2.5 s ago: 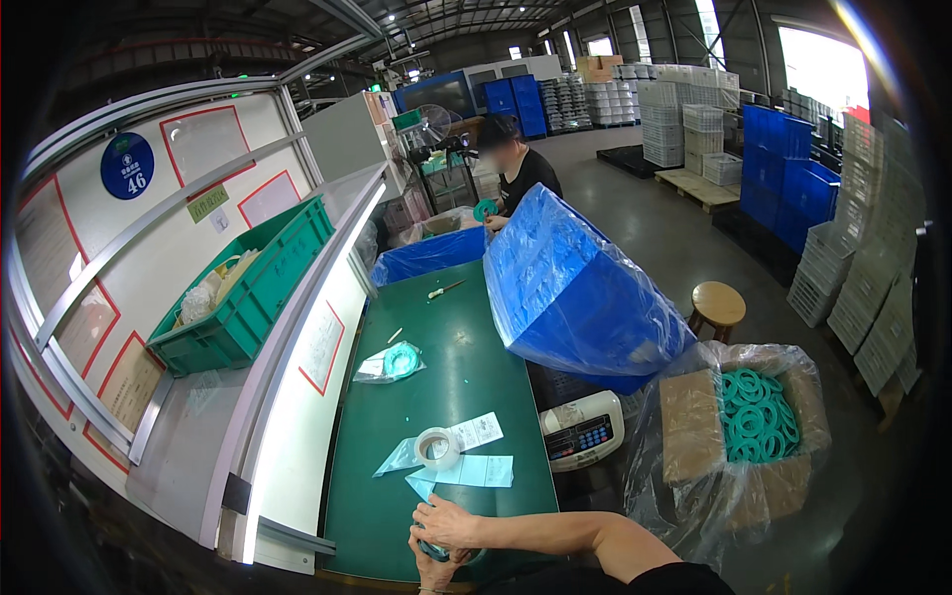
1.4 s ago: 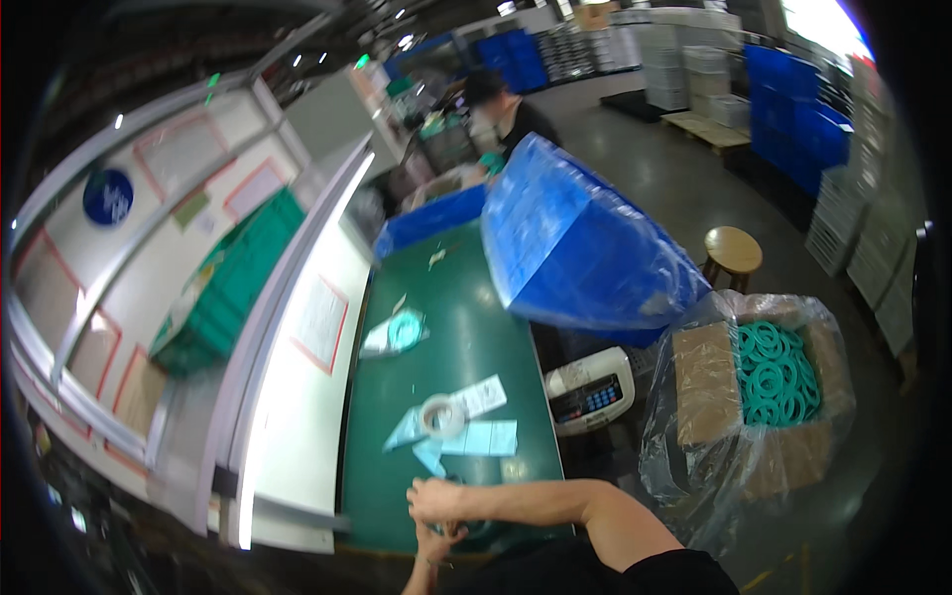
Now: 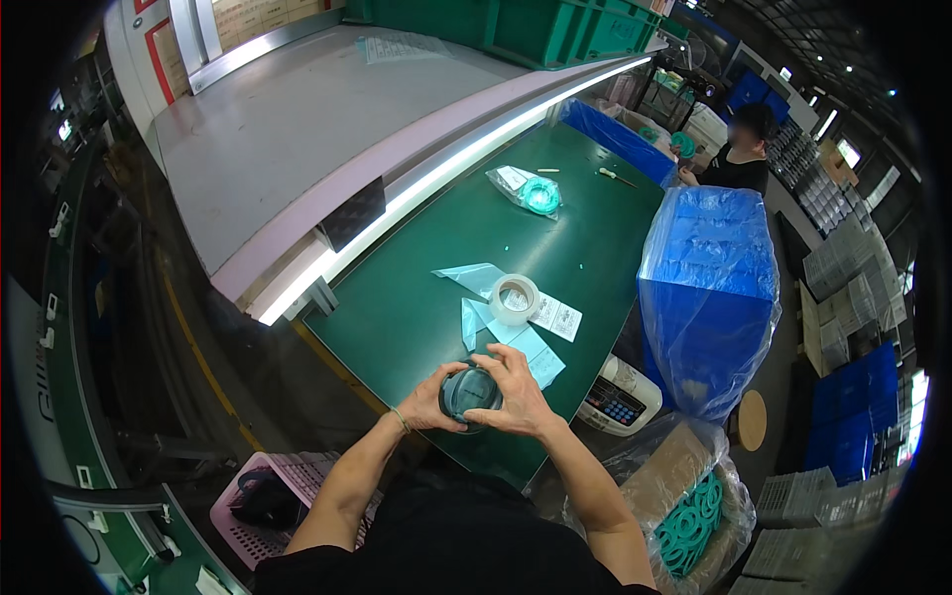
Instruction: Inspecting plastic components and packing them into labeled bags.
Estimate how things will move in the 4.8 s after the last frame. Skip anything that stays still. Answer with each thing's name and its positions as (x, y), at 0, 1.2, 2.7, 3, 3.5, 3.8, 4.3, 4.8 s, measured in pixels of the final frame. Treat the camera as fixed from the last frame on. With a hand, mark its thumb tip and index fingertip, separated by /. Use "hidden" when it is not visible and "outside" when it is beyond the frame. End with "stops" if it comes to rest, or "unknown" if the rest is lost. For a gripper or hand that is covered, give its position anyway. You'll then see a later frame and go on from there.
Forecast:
teal water bottle with flip lid: (470, 394) (451, 405) (464, 404) (482, 411) (567, 474) (612, 466) (634, 447) (642, 447)
left hand: (465, 427)/(465, 364) (453, 434)/(458, 371) (466, 431)/(449, 375) (480, 459)/(472, 378) (557, 499)/(576, 484) unknown
right hand: (471, 415)/(479, 359) (465, 432)/(458, 400) (477, 430)/(495, 388) (483, 454)/(515, 385) (548, 582)/(621, 514) (586, 562)/(647, 510) (618, 544)/(682, 492) (618, 563)/(687, 496)

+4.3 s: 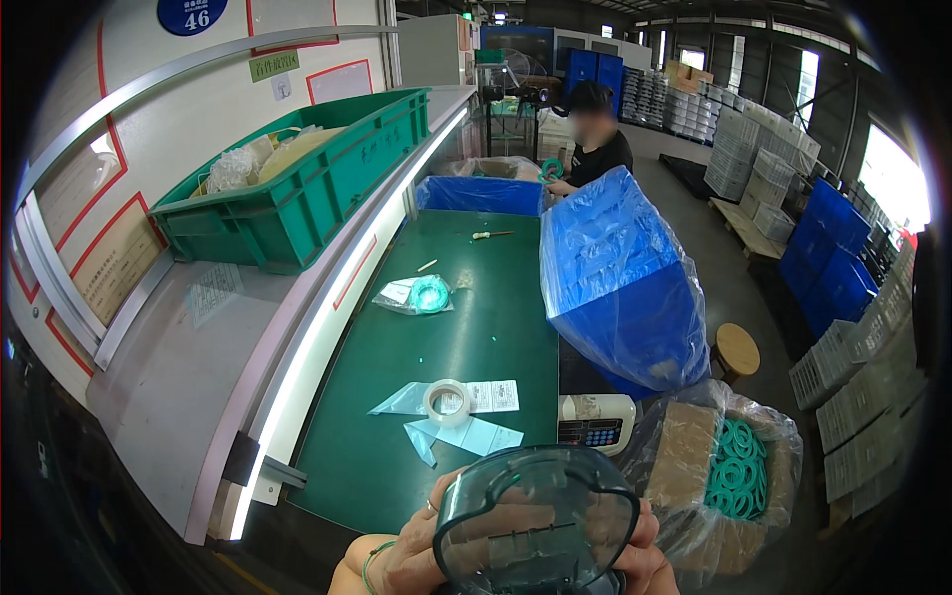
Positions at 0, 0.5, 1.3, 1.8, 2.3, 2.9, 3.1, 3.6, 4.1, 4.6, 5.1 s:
teal water bottle with flip lid: (535, 528) (542, 526) (548, 526) (544, 525) (549, 526) (549, 523) (550, 518) (566, 504) (580, 497) (580, 498) (550, 499)
left hand: (519, 550)/(534, 515) (516, 550)/(531, 511) (516, 535)/(533, 491) (520, 520)/(535, 477) (515, 513)/(533, 476) (514, 510)/(535, 482) (506, 502)/(529, 472) outside/(572, 538) (558, 583)/(591, 530) (533, 551)/(569, 507) (509, 536)/(542, 493)
right hand: outside/(600, 545) outside/(606, 547) outside/(609, 547) outside/(609, 547) outside/(609, 545) outside/(609, 544) outside/(606, 541) outside/(630, 526) outside/(653, 523) outside/(648, 526) (584, 571)/(615, 528)

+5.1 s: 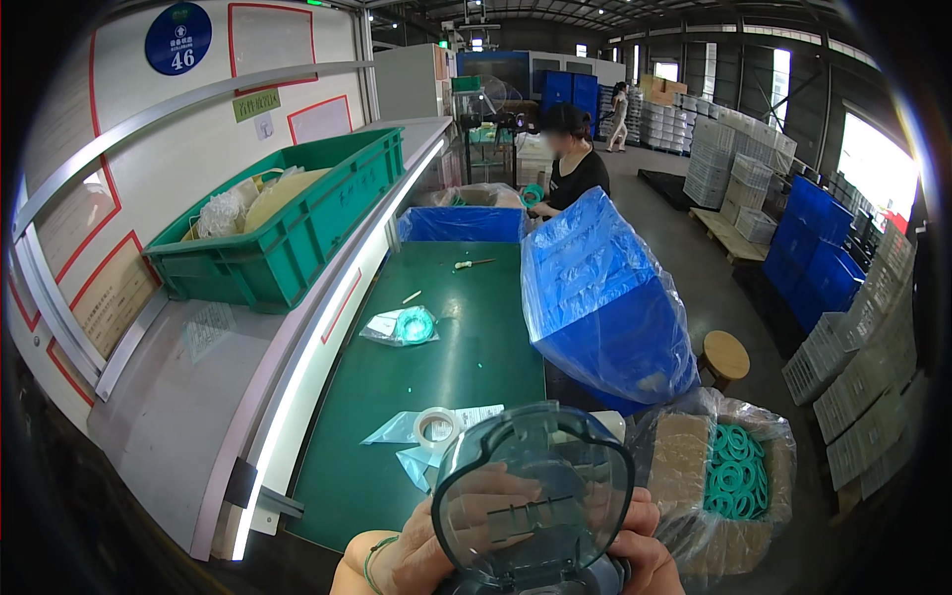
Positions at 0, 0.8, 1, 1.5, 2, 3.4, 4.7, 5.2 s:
teal water bottle with flip lid: (533, 509) (438, 521) stops
left hand: (497, 546)/(525, 504) (458, 548)/(421, 500) (455, 551)/(422, 511) (456, 546)/(416, 499) (445, 535)/(424, 497) (448, 535)/(426, 503) (447, 536)/(434, 504) (447, 534)/(434, 504)
right hand: (568, 575)/(594, 533) (460, 521)/(450, 478) (429, 492)/(420, 464) (438, 526)/(430, 502) (466, 529)/(467, 516) (460, 547)/(466, 537) (562, 584)/(567, 581) (516, 555)/(519, 546)

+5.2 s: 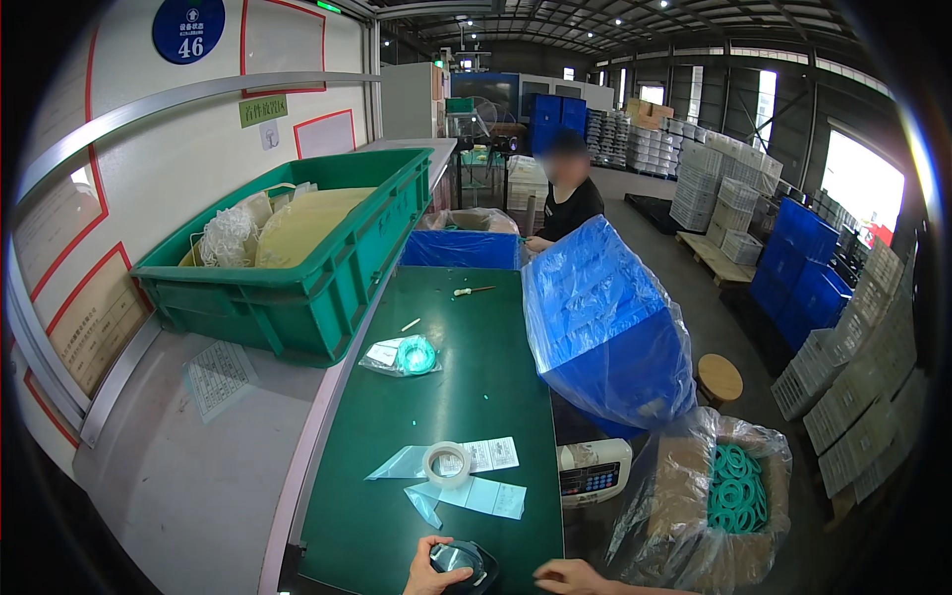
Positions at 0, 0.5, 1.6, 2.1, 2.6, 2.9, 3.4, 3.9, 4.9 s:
right hand: (536, 586)/(538, 577) (477, 583)/(487, 575) (494, 573)/(490, 577) (498, 569)/(496, 575) (492, 582)/(492, 576) (483, 590)/(494, 575) (483, 588)/(496, 576) (483, 591)/(494, 579) (475, 592)/(478, 572)

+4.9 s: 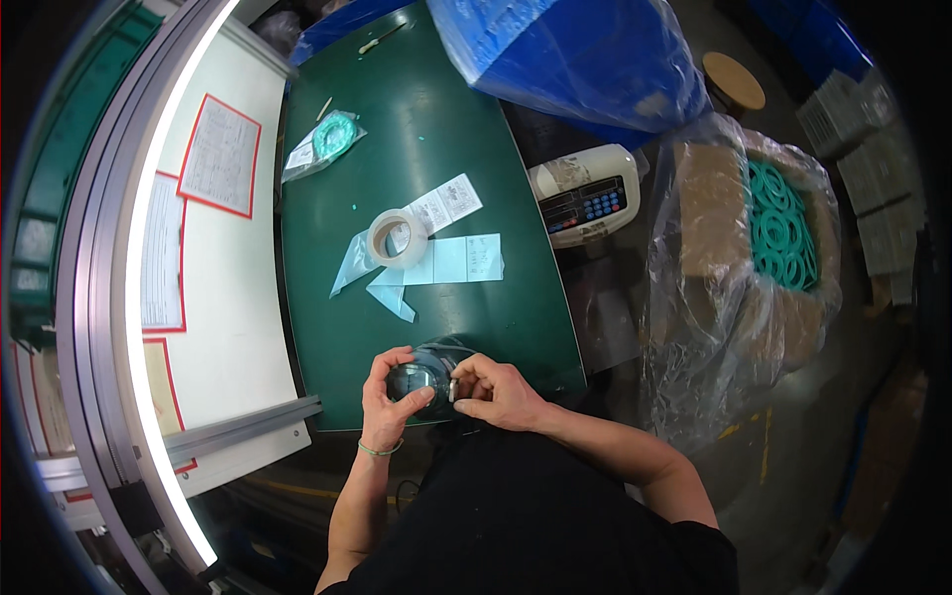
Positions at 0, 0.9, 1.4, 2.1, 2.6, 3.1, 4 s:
teal water bottle with flip lid: (424, 381) (424, 380) (427, 379) (424, 381) (429, 380) (392, 369) (314, 364)
left hand: (433, 394)/(413, 360) (423, 393)/(408, 358) (433, 396)/(414, 350) (435, 397)/(420, 362) (457, 419)/(376, 366) (412, 380)/(346, 375) (398, 425)/(378, 411)
right hand: (460, 407)/(456, 377) (457, 398)/(459, 381) (460, 397)/(465, 397) (450, 388)/(462, 390) (508, 345)/(511, 355) (526, 351)/(529, 356) (613, 408)/(621, 399)

